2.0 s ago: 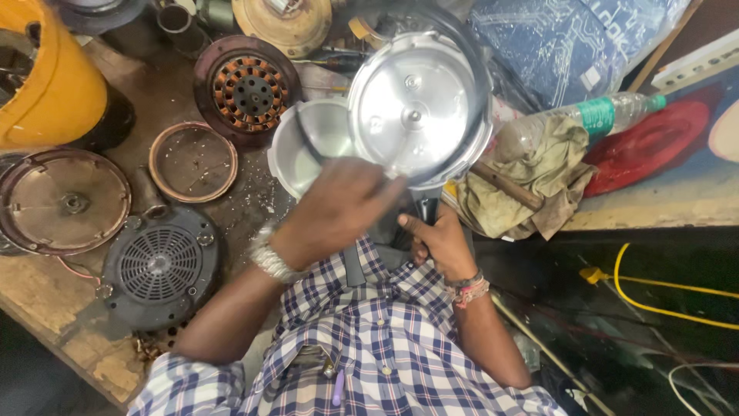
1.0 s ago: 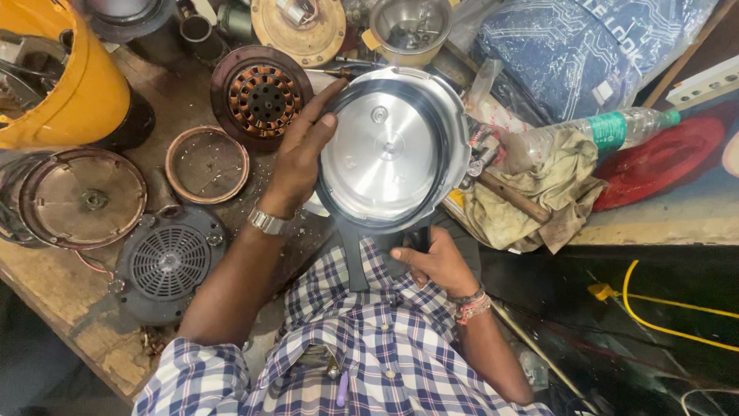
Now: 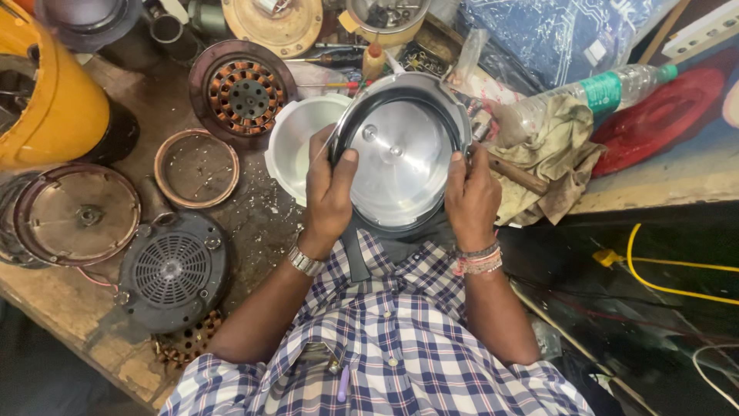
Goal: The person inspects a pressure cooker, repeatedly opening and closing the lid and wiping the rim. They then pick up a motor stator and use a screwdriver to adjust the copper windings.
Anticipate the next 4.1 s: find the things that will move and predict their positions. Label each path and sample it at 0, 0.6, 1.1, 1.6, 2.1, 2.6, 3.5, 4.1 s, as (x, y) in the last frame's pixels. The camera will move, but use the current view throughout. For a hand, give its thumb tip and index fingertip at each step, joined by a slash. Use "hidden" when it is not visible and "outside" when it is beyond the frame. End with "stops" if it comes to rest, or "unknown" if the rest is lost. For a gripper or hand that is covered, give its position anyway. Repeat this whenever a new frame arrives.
silver pressure cooker lid with black handle: (400, 151) (397, 165) (393, 176) (397, 124) (396, 115) (379, 112) (385, 121) (420, 98)
black rubber gasket ring: (395, 162) (398, 170) (392, 180) (397, 125) (396, 114) (379, 110) (385, 120) hidden
left hand: (351, 151)/(344, 128) (349, 149)/(345, 129) (350, 140)/(348, 136) (357, 179)/(330, 110) (340, 152)/(328, 107) (347, 161)/(304, 95) (351, 181)/(317, 116) (316, 216)/(311, 217)
right hand: (456, 153)/(466, 145) (442, 163)/(470, 138) (461, 159)/(460, 166) (425, 180)/(422, 174) (407, 183)/(412, 180) (404, 196)/(402, 180) (439, 157)/(432, 182) (429, 193)/(452, 161)

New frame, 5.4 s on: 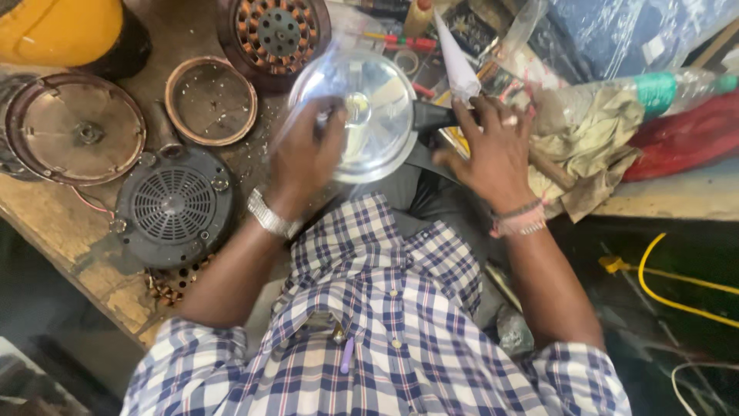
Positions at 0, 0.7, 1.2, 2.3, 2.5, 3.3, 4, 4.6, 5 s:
silver pressure cooker lid with black handle: (353, 116) (356, 110) (356, 111) (354, 109) (362, 108) (399, 73) (406, 75) (407, 74) (391, 79)
silver pressure cooker pot: (352, 133) (361, 126) (362, 126) (362, 126) (369, 134) (404, 151) (422, 148) (444, 142) (454, 142)
left hand: (344, 119)/(337, 104) (336, 68)/(323, 46) (339, 67)/(323, 47) (322, 74)/(307, 50) (293, 99)/(295, 65) (381, 168)/(339, 37) (410, 156)/(365, 41) (450, 143)/(393, 34) (467, 151)/(406, 45)
right hand: (435, 156)/(457, 95) (459, 155)/(470, 115) (447, 147)/(464, 109) (440, 136)/(447, 89) (443, 149)/(451, 101) (375, 209)/(371, 188) (383, 205)/(370, 194) (396, 209)/(377, 204) (394, 212)/(410, 145)

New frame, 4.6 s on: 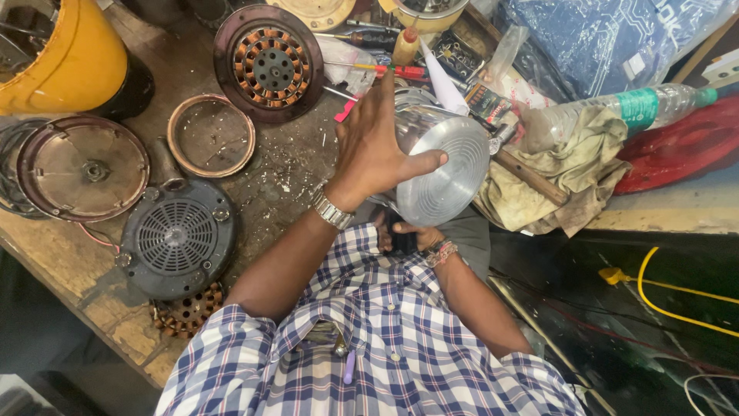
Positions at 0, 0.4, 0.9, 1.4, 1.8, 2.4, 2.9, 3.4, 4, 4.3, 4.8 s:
silver pressure cooker lid with black handle: (398, 102) (384, 107) (410, 103) (390, 112) (393, 107) (403, 114) (402, 116) (402, 125) (390, 121) (377, 104) (391, 105)
silver pressure cooker pot: (433, 162) (439, 163) (424, 174) (386, 186) (393, 181) (403, 189) (400, 189) (402, 198) (384, 191) (375, 176) (380, 178)
ball-peen hammer with wooden handle: (525, 173) (525, 173) (525, 173) (525, 173) (517, 156) (546, 118) (493, 98) (481, 110) (518, 133) (526, 164) (526, 164)
left hand: (441, 162)/(382, 68) (457, 169)/(394, 77) (417, 185)/(376, 75) (363, 207)/(334, 92) (365, 206)/(335, 96) (377, 215)/(348, 101) (376, 212)/(350, 97) (374, 220)/(350, 107) (353, 210)/(328, 104) (341, 198)/(309, 96) (341, 189)/(322, 84)
right hand: (397, 227)/(378, 224) (394, 230)/(407, 165) (387, 234)/(383, 181) (421, 211)/(423, 188) (510, 172)/(523, 150) (526, 137)/(546, 113) (490, 118)/(492, 87) (485, 114)/(486, 88) (516, 145)/(516, 116) (464, 190)/(463, 187) (411, 217)/(396, 235)

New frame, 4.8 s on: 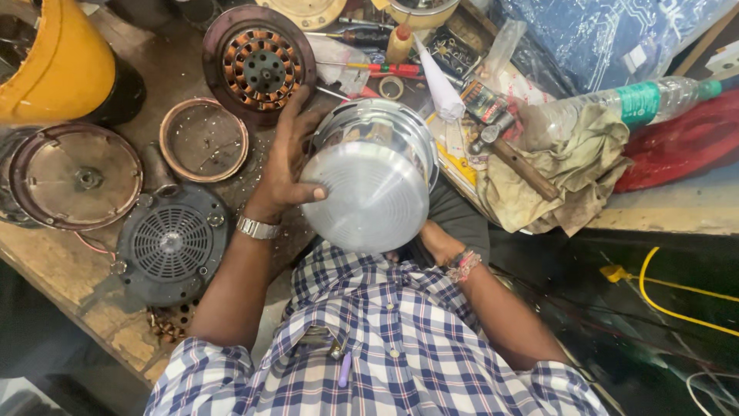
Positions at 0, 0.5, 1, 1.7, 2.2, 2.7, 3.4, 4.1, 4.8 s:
silver pressure cooker lid with black handle: (376, 109) (386, 108) (370, 88) (388, 128) (344, 138) (341, 137) (334, 136) (505, 79) (436, 132)
silver pressure cooker pot: (367, 183) (376, 184) (367, 157) (368, 146) (344, 151) (341, 149) (336, 148) (334, 133) (334, 133)
black rubber gasket ring: hidden hidden hidden hidden hidden hidden hidden (492, 80) (444, 137)
left hand: (324, 197)/(303, 90) (338, 198)/(315, 89) (326, 157)/(296, 72) (358, 209)/(380, 196) (366, 208)/(382, 208) (350, 204)/(369, 214) (348, 207)/(366, 221) (328, 214)/(304, 197) (438, 230)/(448, 192)
right hand: (402, 220)/(388, 239) (419, 215)/(405, 234) (402, 241)/(394, 223) (400, 229)/(429, 207) (382, 221)/(403, 194) (392, 210)/(404, 169) (376, 227)/(390, 181) (432, 194)/(437, 186) (405, 231)/(404, 236)

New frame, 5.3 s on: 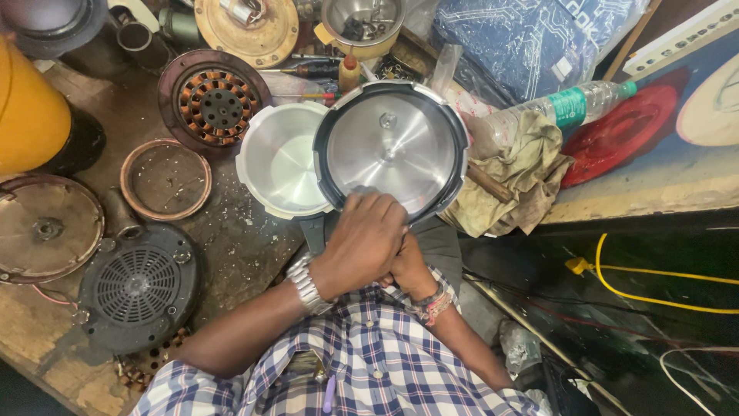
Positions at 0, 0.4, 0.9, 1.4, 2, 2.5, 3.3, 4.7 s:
silver pressure cooker lid with black handle: (390, 151) (401, 147) (399, 140) (394, 139) (386, 147) (335, 156) (292, 149) (307, 135)
silver pressure cooker pot: (289, 159) (289, 159) (289, 159) (282, 158) (51, 171) (89, 156) stops
black rubber gasket ring: (389, 154) (156, 184) (65, 204) (89, 223) stops
ball-peen hammer with wooden handle: (486, 181) (486, 181) (486, 181) (486, 181) (486, 181) (486, 181) (451, 169) (343, 181)
left hand: (404, 233)/(401, 221) (158, 230)/(137, 217) (133, 232)/(116, 234) (311, 220)/(321, 227) (155, 251)/(127, 257) (123, 254)/(53, 235) (275, 137)/(249, 126) (309, 133)/(283, 108)
right hand: (371, 249)/(373, 254) (373, 241)/(377, 242) (383, 240)/(372, 229) (380, 243)/(372, 230) (369, 246)/(365, 239) (349, 249)/(339, 251) (443, 175)/(446, 161) (353, 198)/(348, 168)

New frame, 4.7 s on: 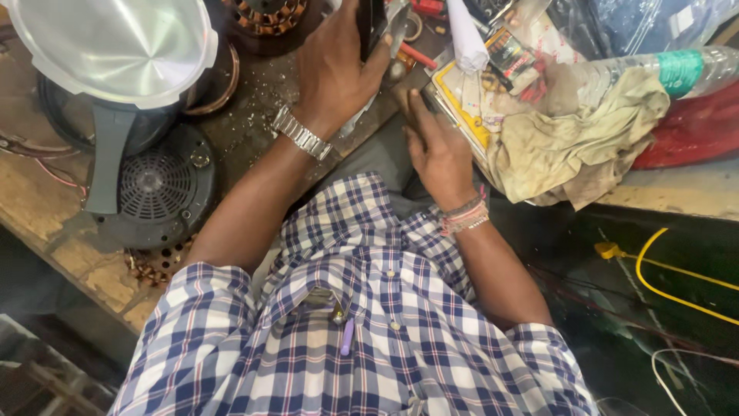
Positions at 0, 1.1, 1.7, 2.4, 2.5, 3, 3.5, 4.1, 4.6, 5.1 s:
silver pressure cooker lid with black handle: (383, 40) (373, 48) (382, 8) outside outside outside (470, 11) (441, 64) (566, 95) (487, 45)
silver pressure cooker pot: (115, 32) (115, 32) (115, 32) (115, 32) (115, 32) (115, 32) (115, 32) (115, 32) (90, 12) (361, 99)
ball-peen hammer with wooden handle: (413, 110) (486, 129) (543, 135) (566, 141) stops
left hand: (386, 38)/outside (343, 15)/outside (311, 2)/outside (425, 47)/(414, 16) (426, 50)/(412, 18) (421, 47)/(407, 16) (445, 107)/(442, 91) (236, 138)/(222, 106) (119, 132)/(129, 142) (347, 186)/(343, 200)
right hand: (410, 131)/(415, 94) (465, 150)/(477, 120) (520, 149)/(527, 129) (521, 152)/(529, 131) (523, 150)/(530, 130) (519, 152)/(527, 131) (458, 167)/(456, 147) (425, 221)/(419, 192) (469, 183)/(452, 168) (486, 161)/(513, 136)

